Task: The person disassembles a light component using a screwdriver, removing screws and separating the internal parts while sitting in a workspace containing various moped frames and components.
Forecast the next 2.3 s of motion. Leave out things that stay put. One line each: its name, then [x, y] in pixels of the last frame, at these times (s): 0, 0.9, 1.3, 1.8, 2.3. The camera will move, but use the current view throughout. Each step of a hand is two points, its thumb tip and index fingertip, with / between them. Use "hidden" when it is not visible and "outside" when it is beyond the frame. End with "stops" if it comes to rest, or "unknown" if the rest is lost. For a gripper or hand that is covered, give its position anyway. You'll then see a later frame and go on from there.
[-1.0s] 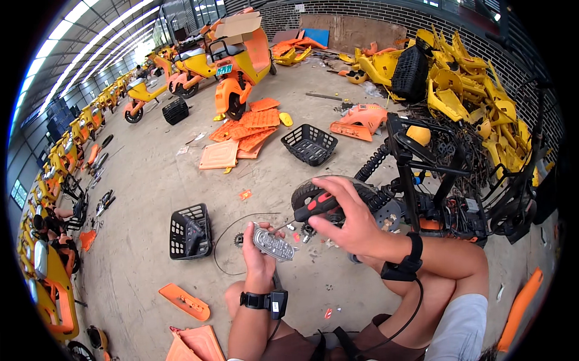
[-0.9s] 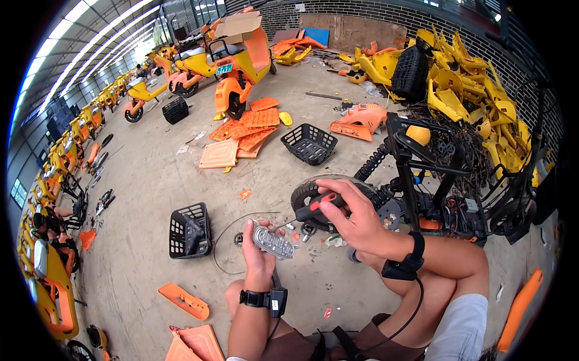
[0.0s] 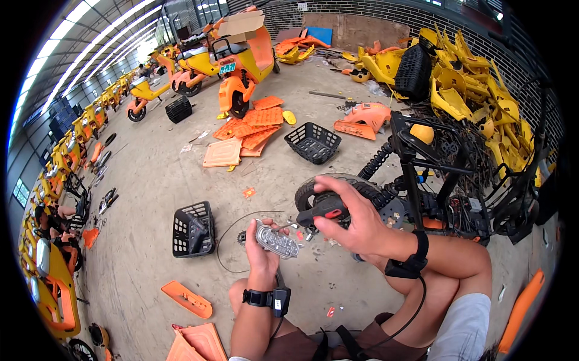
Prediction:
right hand: [326, 224]/[322, 178] [335, 221]/[330, 171] [331, 228]/[320, 182] [329, 224]/[324, 187] [331, 221]/[331, 187]

